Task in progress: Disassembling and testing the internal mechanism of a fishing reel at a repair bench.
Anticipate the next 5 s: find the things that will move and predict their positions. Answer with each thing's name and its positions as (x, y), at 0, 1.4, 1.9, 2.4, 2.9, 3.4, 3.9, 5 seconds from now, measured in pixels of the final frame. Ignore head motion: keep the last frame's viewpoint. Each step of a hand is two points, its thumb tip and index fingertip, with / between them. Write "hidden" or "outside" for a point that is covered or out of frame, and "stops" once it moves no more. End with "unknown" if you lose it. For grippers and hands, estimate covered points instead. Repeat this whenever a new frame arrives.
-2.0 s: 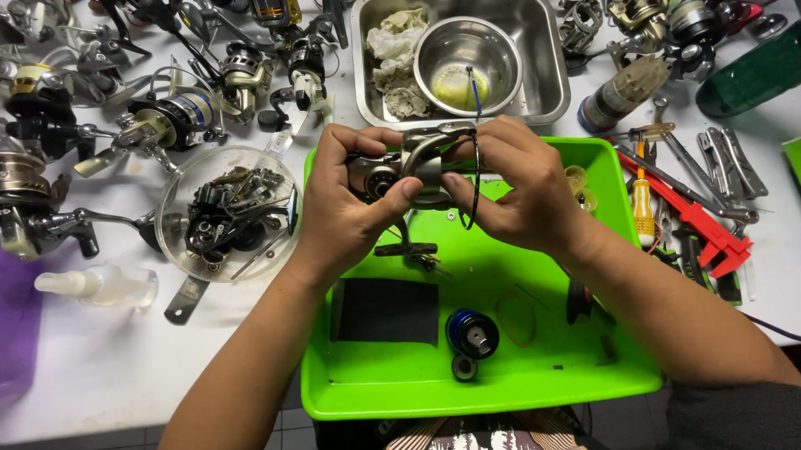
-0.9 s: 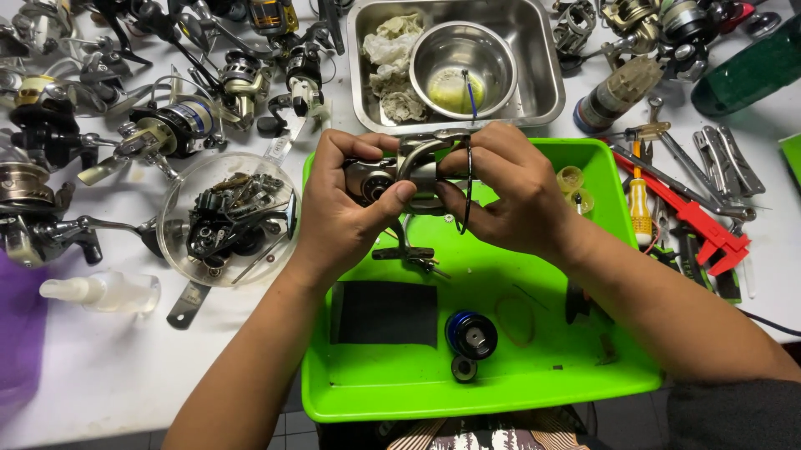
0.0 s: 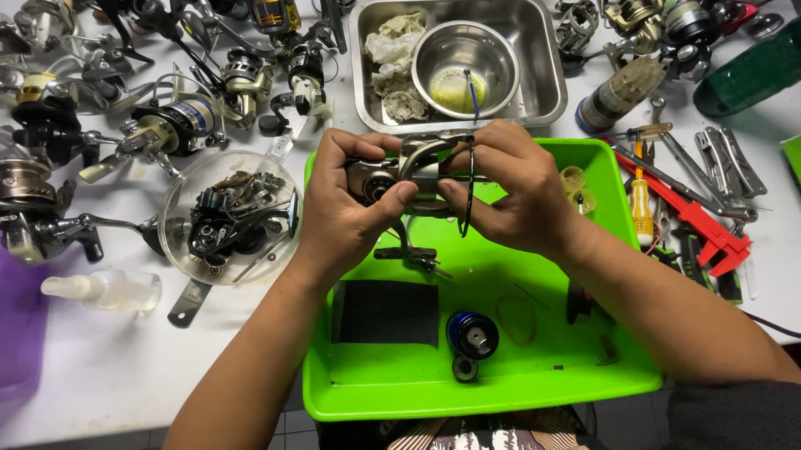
silver fishing reel body: (377, 183) (380, 183) (381, 182) (374, 179) (367, 176) (367, 179) (390, 173) (392, 171)
reel rotor with bail wire: (424, 174) (428, 174) (427, 179) (422, 180) (403, 177) (415, 181) (437, 164) (442, 168)
left hand: (408, 185)/(374, 158) (415, 189)/(373, 158) (413, 185)/(379, 158) (394, 169)/(372, 155) (353, 144)/(348, 151) (383, 168)/(368, 155) (409, 192)/(397, 145) (408, 191)/(396, 147)
right hand: (441, 182)/(451, 171) (439, 178)/(446, 176) (437, 181)/(444, 180) (468, 156)/(463, 140) (465, 162)/(456, 104) (473, 159)/(465, 134) (488, 121)/(469, 128) (493, 130)/(486, 113)

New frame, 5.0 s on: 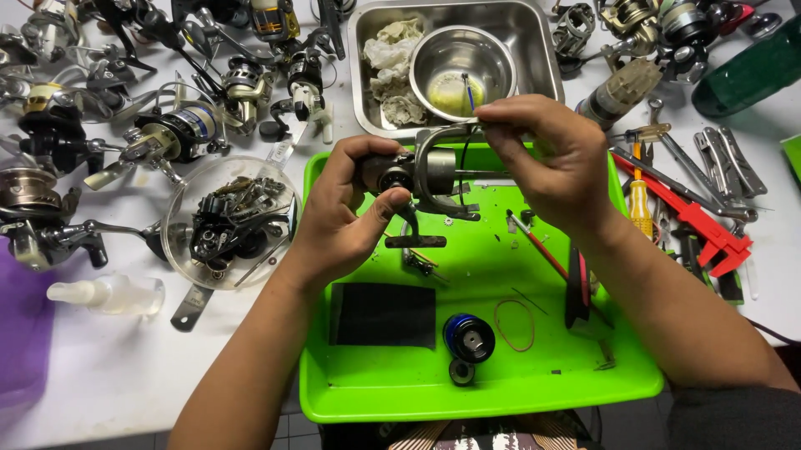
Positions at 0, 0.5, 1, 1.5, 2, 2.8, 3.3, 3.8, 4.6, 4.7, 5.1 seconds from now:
silver fishing reel body: (389, 174) (347, 139) (364, 155) (356, 149) (346, 142) (353, 149) (340, 147) (335, 145) (326, 143) stops
reel rotor with bail wire: (438, 170) (398, 130) (417, 164) (414, 157) (400, 143) (404, 157) (382, 154) (376, 150) (368, 145) stops
silver offset ring wrench: (685, 190) (685, 190) (685, 190) (685, 190) (685, 190) (685, 190) (685, 190) (685, 190) (668, 174) (671, 173) (702, 119)
left hand: (405, 194)/(393, 151) (364, 155)/(330, 110) (377, 172)/(352, 110) (372, 168)/(346, 108) (354, 165)/(328, 113) (357, 162)/(341, 113) (340, 152)/(325, 111) (343, 169)/(321, 109) (360, 173)/(302, 89) (359, 172)/(302, 88) (354, 168)/(309, 94)
right hand: (489, 132)/(481, 116) (448, 192)/(437, 175) (473, 132)/(464, 122) (469, 154)/(478, 138) (453, 178)/(449, 178) (461, 139)/(450, 127) (545, 90)/(548, 62) (647, 133)/(639, 125) (654, 173)/(648, 171) (661, 172)/(655, 170) (696, 128)/(684, 116)

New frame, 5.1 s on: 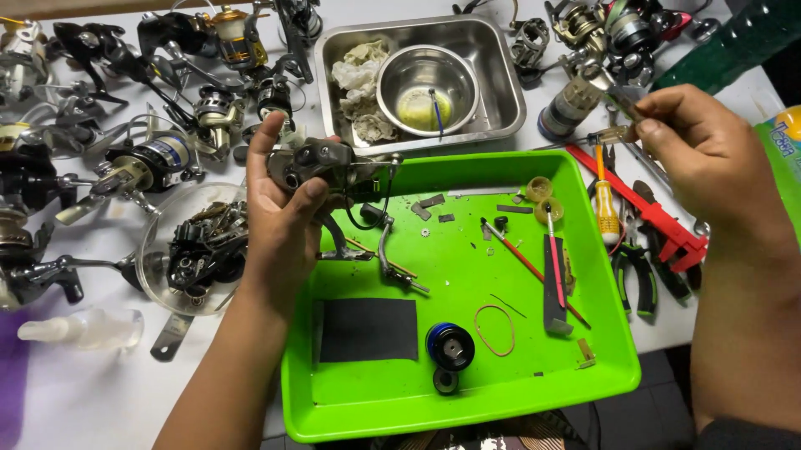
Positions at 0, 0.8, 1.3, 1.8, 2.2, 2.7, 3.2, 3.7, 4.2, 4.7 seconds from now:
silver fishing reel body: (293, 167) (307, 177) (300, 179) (320, 191) (325, 190) (332, 193) (332, 191) (294, 169) (292, 162) (380, 193)
reel rotor with bail wire: (333, 166) (347, 176) (340, 177) (362, 196) (368, 199) (371, 205) (371, 201) (327, 171) (323, 155) (424, 197)
silver offset ring wrench: (645, 122) (438, 184) (453, 182) (450, 196) (447, 194) (449, 193) (456, 186) (626, 148) (619, 179) (645, 186)
left hand: (320, 189)/(276, 119) (323, 193)/(309, 135) (319, 195)/(301, 134) (348, 223)/(326, 139) (341, 209)/(333, 143) (348, 200)/(346, 153) (346, 189)/(347, 152) (303, 171)/(291, 143) (271, 135)/(285, 148) (364, 158)/(377, 173)
right hand: (644, 130)/(633, 120) (441, 178)/(443, 186) (456, 167)/(453, 185) (433, 189)/(434, 197) (426, 197)/(430, 199) (425, 202)/(429, 197) (434, 198)/(441, 196) (628, 157)/(614, 132) (612, 184)/(609, 161) (459, 234)/(453, 253)

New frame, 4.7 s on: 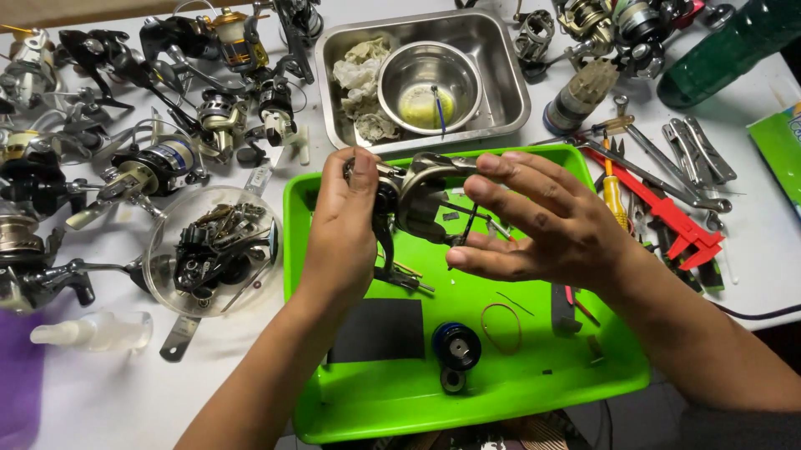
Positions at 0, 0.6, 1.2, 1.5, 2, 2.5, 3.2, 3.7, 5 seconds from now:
silver fishing reel body: (379, 193) (378, 195) (363, 198) (357, 192) (333, 184) (320, 176) (328, 182) (324, 186) (323, 186)
reel rotor with bail wire: (423, 196) (426, 199) (407, 202) (398, 194) (372, 170) (339, 156) (355, 169) (360, 178) (369, 182)
silver offset ring wrench: (660, 179) (660, 179) (660, 179) (660, 179) (644, 174) (637, 171) (670, 125) (485, 174) (452, 199)
left hand: (362, 158)/(376, 172) (356, 179)/(363, 170) (340, 179)/(348, 168) (362, 183)/(361, 148) (359, 188)/(325, 167) (314, 165)/(295, 150) (331, 168)/(313, 151) (337, 180)/(316, 155) (369, 213)/(327, 159)
right hand: (460, 232)/(453, 253) (476, 247)/(466, 149) (454, 254)/(449, 162) (439, 221)/(404, 256) (555, 177)/(561, 118) (635, 174)/(627, 160) (662, 122)/(660, 122) (481, 181)/(476, 182) (444, 192)/(426, 207)

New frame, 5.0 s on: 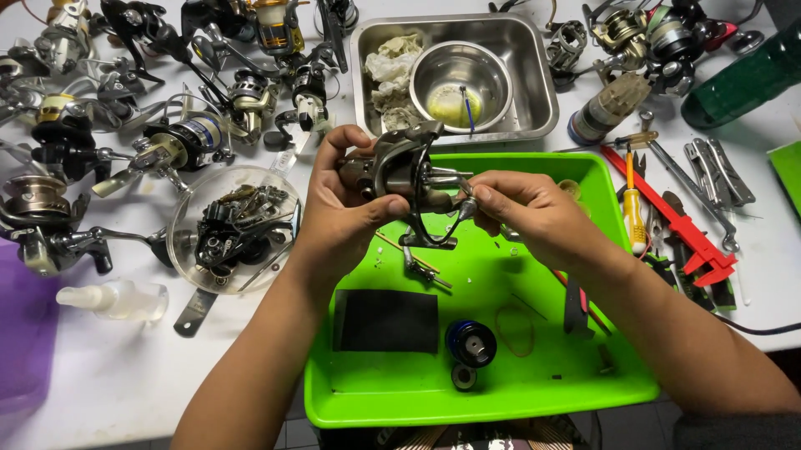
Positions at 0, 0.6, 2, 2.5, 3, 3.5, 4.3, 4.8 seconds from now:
silver fishing reel body: (360, 172) (386, 209) (387, 218) (367, 174) (361, 166) (362, 169) (395, 192) (392, 190)
reel rotor with bail wire: (405, 172) (418, 206) (417, 209) (408, 172) (400, 157) (404, 159) (441, 181) (441, 178)
silver offset ring wrench: (488, 196) (507, 197) (504, 192) (521, 177) (700, 165) (688, 172) (676, 206) (676, 206)
left hand: (404, 203)/(365, 147) (393, 172)/(407, 160) (399, 163)/(409, 165) (389, 195)/(373, 140) (381, 181)/(363, 129) (392, 185)/(368, 132) (426, 209)/(405, 157) (427, 205)/(406, 153)
right hand: (477, 189)/(457, 203) (481, 200)/(473, 199) (485, 200)/(476, 199) (515, 171)/(502, 201) (701, 168)/(696, 142) (670, 170)/(671, 151) (462, 191)/(468, 190) (453, 187)/(463, 189)

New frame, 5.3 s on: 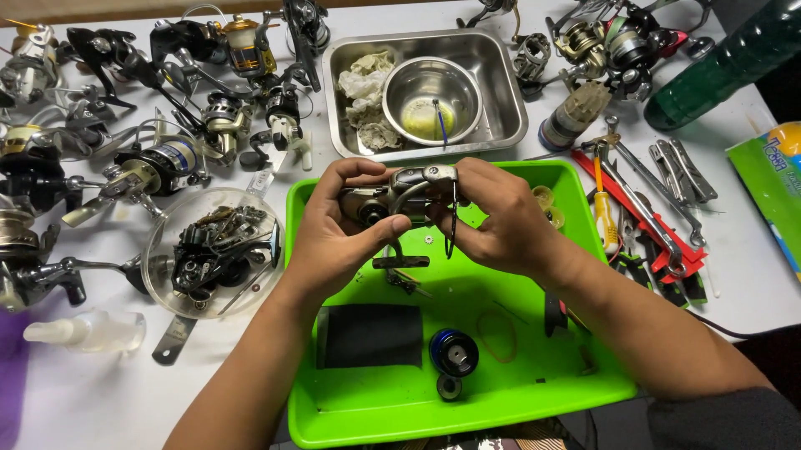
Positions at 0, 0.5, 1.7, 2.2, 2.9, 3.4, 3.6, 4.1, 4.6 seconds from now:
silver fishing reel body: (367, 206) (373, 210) (327, 184) (354, 193) (383, 205) (335, 206) (328, 220) (353, 210) (404, 217)
reel rotor with bail wire: (414, 194) (420, 199) (368, 167) (400, 181) (473, 181) (493, 235) (477, 270) stops
left hand: (403, 223)/(380, 172) (408, 224)/(385, 173) (360, 185)/(333, 156) (378, 198)/(361, 169) (405, 221)/(397, 187) (318, 209)/(314, 182) (310, 223)/(323, 189) (340, 232)/(347, 182) (398, 240)/(407, 174)
right hand: (432, 204)/(438, 204) (432, 204)/(438, 208) (463, 203)/(467, 207) (455, 230)/(456, 124) (484, 208)/(467, 142) (491, 277)/(472, 208) (473, 317)/(448, 242) (437, 283)/(415, 228) (483, 238)/(471, 219)

